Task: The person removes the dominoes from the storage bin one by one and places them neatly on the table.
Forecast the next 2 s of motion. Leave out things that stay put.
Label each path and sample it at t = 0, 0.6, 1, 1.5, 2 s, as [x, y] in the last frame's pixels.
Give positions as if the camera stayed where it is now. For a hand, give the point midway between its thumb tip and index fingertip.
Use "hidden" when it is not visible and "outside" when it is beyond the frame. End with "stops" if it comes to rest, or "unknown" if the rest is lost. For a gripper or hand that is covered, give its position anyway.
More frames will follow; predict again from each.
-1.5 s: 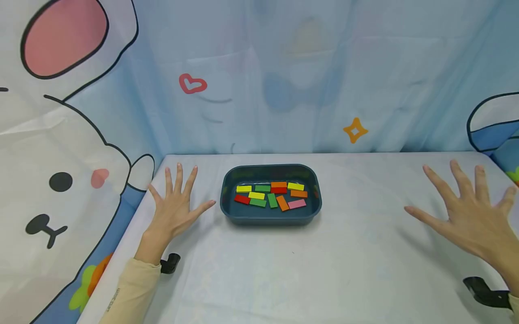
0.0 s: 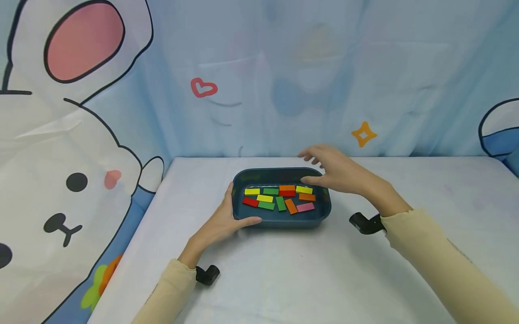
right hand: [313, 169] [309, 200] [312, 205] [309, 204] [308, 204]

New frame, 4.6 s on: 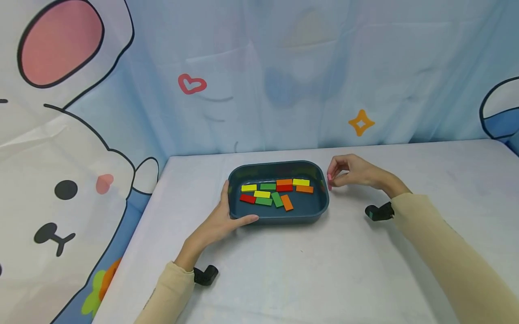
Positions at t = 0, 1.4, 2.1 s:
right hand: [343, 181] [344, 179] [348, 171]

